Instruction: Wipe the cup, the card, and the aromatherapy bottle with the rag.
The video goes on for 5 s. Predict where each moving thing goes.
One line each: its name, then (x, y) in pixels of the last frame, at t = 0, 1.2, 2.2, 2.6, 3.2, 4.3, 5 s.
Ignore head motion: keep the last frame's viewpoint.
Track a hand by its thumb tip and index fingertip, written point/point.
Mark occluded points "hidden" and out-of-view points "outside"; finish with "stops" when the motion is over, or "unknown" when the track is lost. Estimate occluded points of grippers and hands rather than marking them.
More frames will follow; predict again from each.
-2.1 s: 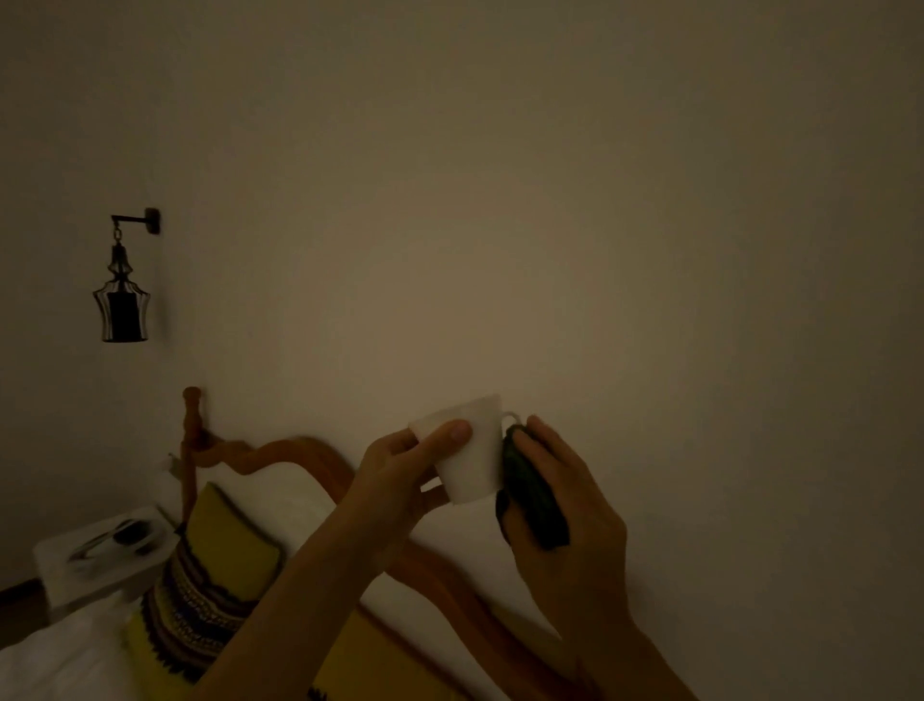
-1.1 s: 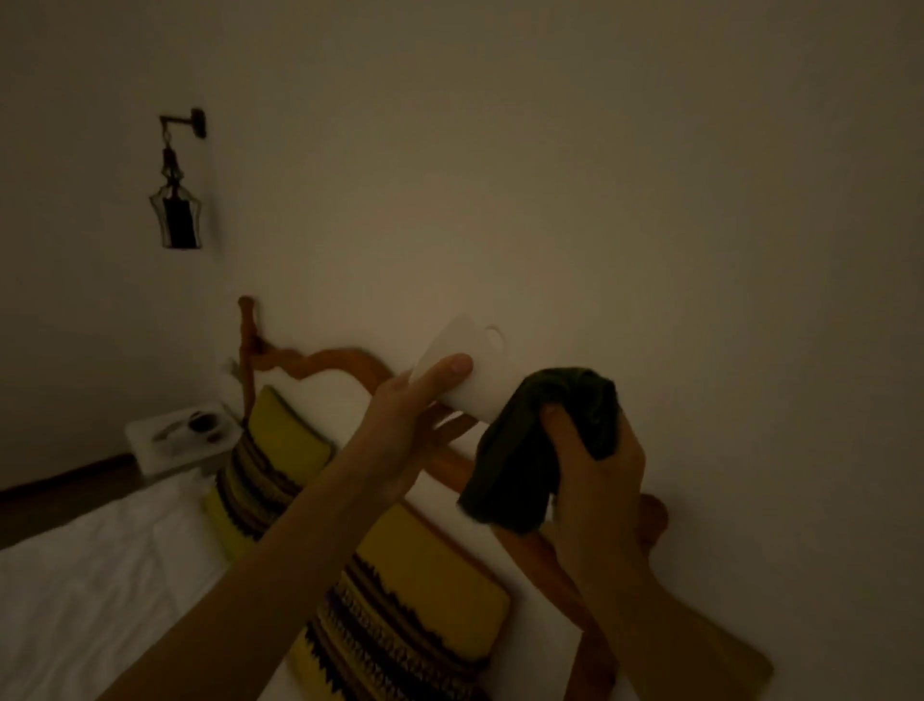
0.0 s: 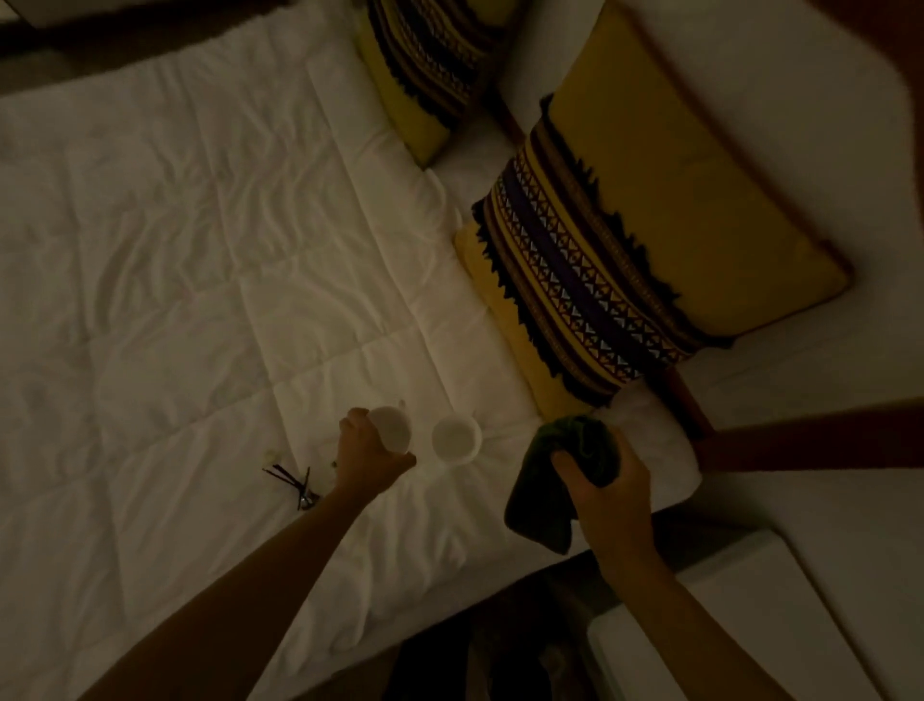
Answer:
white cup: (387, 431) (392, 456) hidden hidden hidden hidden hidden
green rag: (556, 477) (459, 445) hidden hidden hidden hidden hidden
left hand: (418, 458)/(368, 418) (349, 448)/(344, 417) unknown
right hand: (552, 452)/(571, 429) (459, 429)/(470, 403) unknown

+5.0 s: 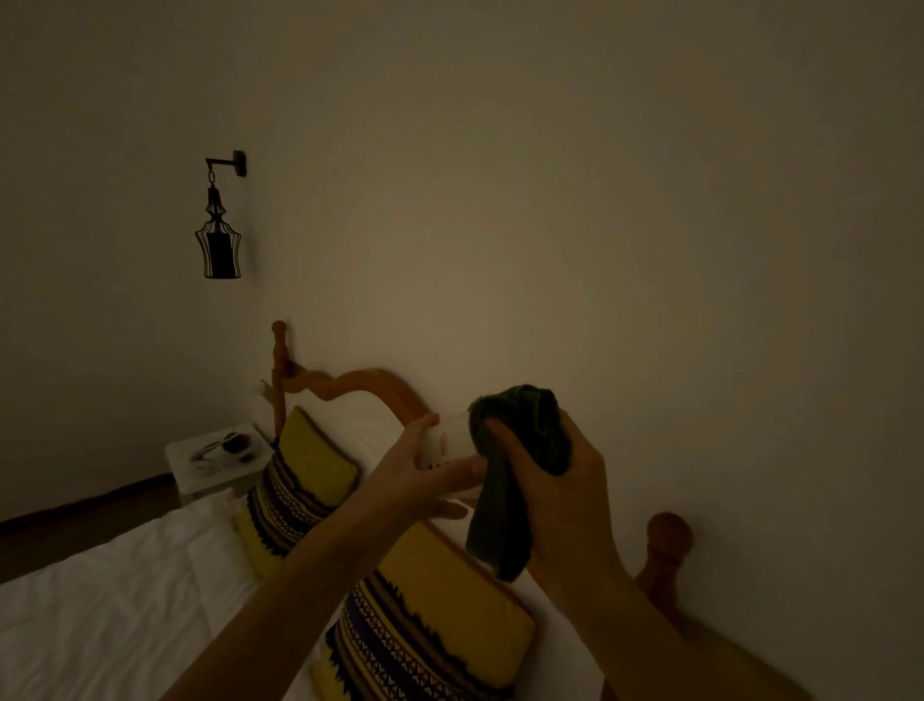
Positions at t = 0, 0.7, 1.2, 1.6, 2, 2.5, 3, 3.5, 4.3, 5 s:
green rag: (513, 470) (438, 514) (474, 466) (496, 471) (495, 498) (505, 466) (516, 474) (508, 478) (522, 481) (404, 568)
white no-smoking card: (449, 451) (398, 440) (405, 471) (412, 465) (416, 470) (435, 494) (436, 479) (444, 495) (414, 471) (384, 471)
left hand: (490, 463)/(466, 417) (427, 441)/(486, 434) (434, 478)/(473, 436) (400, 469)/(454, 421) (412, 453)/(430, 446) (444, 486)/(459, 475) (443, 470)/(452, 464) (476, 501)/(466, 514) (432, 470)/(421, 460) (387, 461)/(387, 476)
right hand: (493, 436)/(499, 408) (427, 457)/(464, 419) (459, 435)/(489, 399) (473, 443)/(492, 428) (487, 462)/(504, 441) (488, 436)/(494, 420) (493, 449)/(510, 417) (480, 458)/(506, 425) (503, 464)/(527, 453) (383, 539)/(409, 510)

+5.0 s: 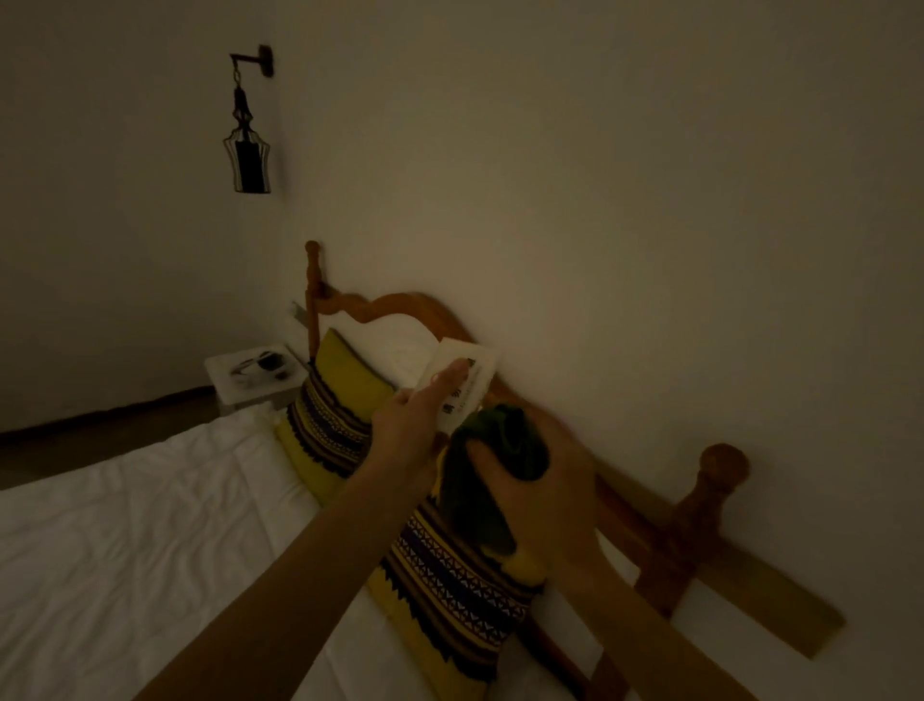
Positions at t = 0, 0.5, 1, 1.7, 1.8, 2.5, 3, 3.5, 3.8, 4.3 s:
green rag: (488, 470) (409, 483) (307, 686) outside outside outside (365, 649) (482, 430) (547, 387) (574, 379)
white no-smoking card: (458, 382) (320, 515) outside outside outside outside outside hidden hidden hidden
aromatherapy bottle with reeds and flower: hidden outside outside outside outside outside (291, 683) (440, 433) (513, 382) (537, 364)
left hand: (468, 370)/(460, 387) (325, 497)/(308, 513) outside outside outside outside (303, 687)/(298, 662) (448, 413)/(455, 396) (522, 354)/(531, 331) (543, 336)/(555, 315)
right hand: (469, 442)/(491, 418) (403, 447)/(422, 438) (295, 657)/(312, 646) outside outside outside (355, 628)/(365, 607) (463, 416)/(482, 387) (535, 352)/(553, 339) (557, 352)/(569, 345)

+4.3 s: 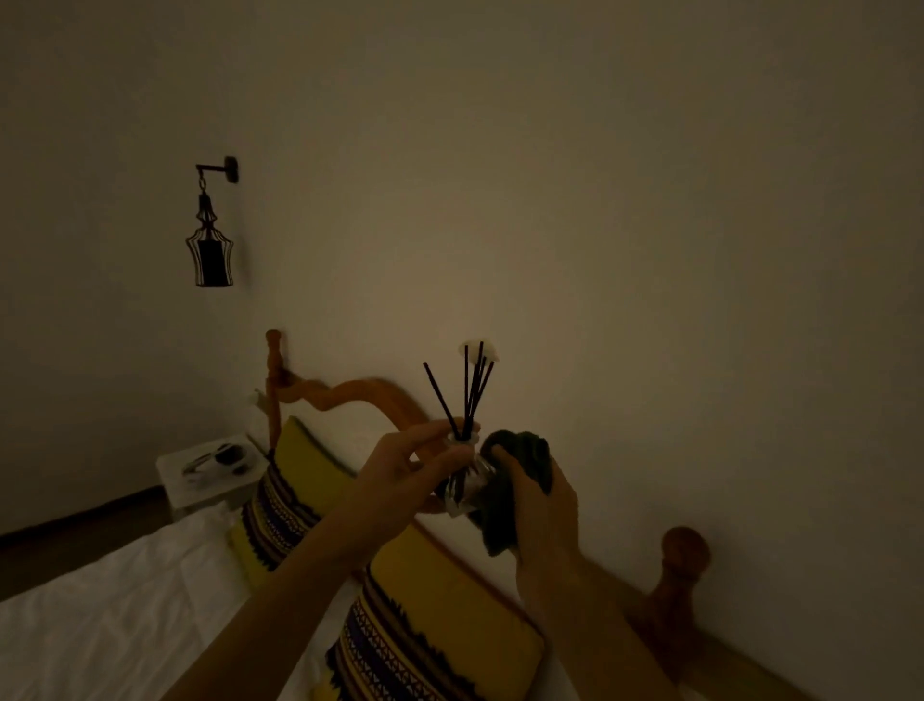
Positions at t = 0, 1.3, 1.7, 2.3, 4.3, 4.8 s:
green rag: (511, 481) (551, 477) (532, 507) (566, 502) (588, 488) (599, 492)
aromatherapy bottle with reeds and flower: (463, 477) (501, 494) (482, 495) (500, 510) (543, 548) (538, 546)
left hand: (469, 446)/(480, 422) (524, 471)/(532, 440) (500, 465)/(511, 469) (520, 475)/(509, 460) (548, 513)/(556, 477) (530, 497)/(552, 468)
right hand: (492, 455)/(504, 445) (523, 448)/(535, 441) (516, 474)/(554, 453) (546, 482)/(602, 461) (569, 472)/(579, 456) (586, 470)/(604, 465)

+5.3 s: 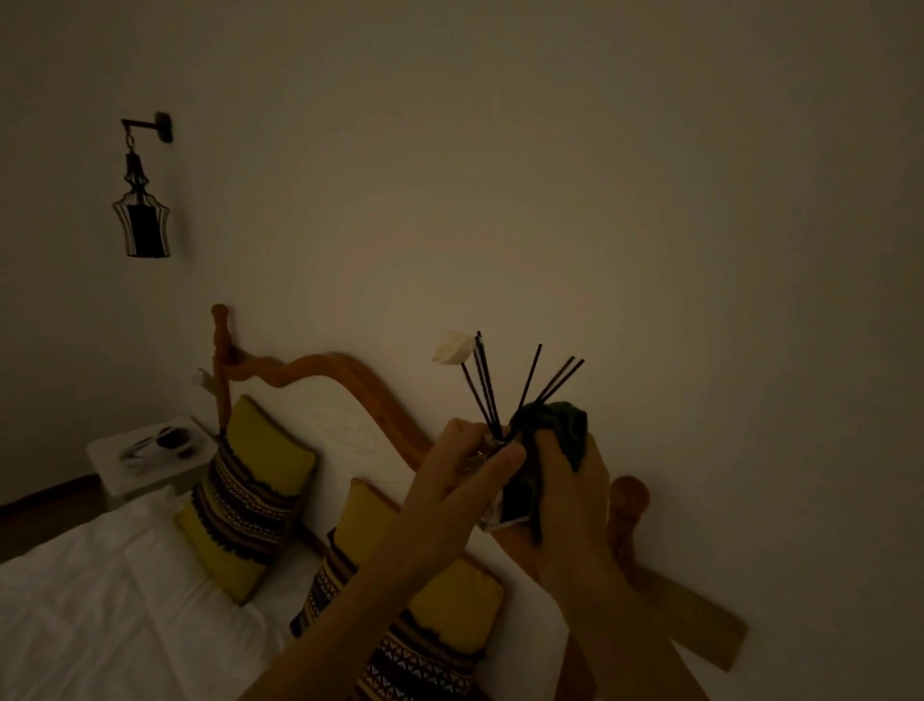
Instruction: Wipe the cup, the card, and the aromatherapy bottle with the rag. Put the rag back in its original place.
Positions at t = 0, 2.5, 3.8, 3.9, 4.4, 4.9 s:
green rag: (546, 448) outside hidden hidden hidden hidden
aromatherapy bottle with reeds and flower: (504, 489) outside hidden hidden hidden hidden
left hand: (515, 445)/(506, 455) outside unknown
right hand: (534, 433)/(538, 421) outside unknown

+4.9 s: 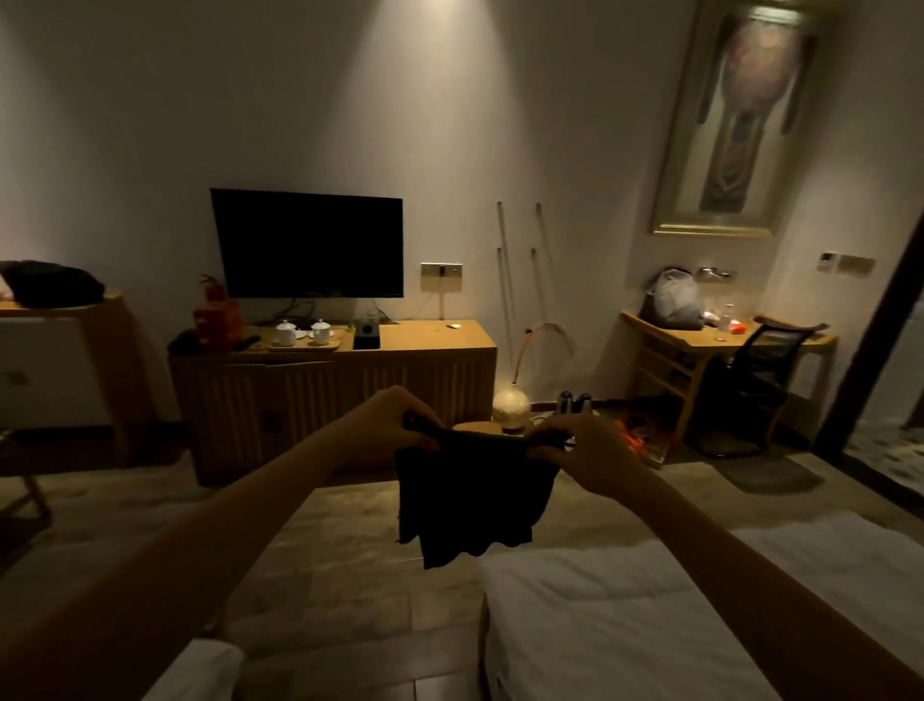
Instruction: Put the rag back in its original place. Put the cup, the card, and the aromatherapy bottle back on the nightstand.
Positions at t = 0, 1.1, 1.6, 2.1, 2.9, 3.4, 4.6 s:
green rag: (474, 491) (424, 288) (431, 274) (422, 278) (421, 317) (423, 316) hidden
left hand: (431, 444)/(444, 436) (408, 296)/(412, 292) (421, 284)/(423, 281) (414, 292)/(414, 289) (419, 339)/(412, 343) (469, 307)/(479, 298) (514, 390)/(554, 365)
right hand: (534, 453)/(524, 440) (454, 299)/(451, 294) (453, 287)/(452, 285) (442, 292)/(441, 292) (436, 343)/(440, 343) (487, 302)/(501, 298) (448, 394)/(456, 402)

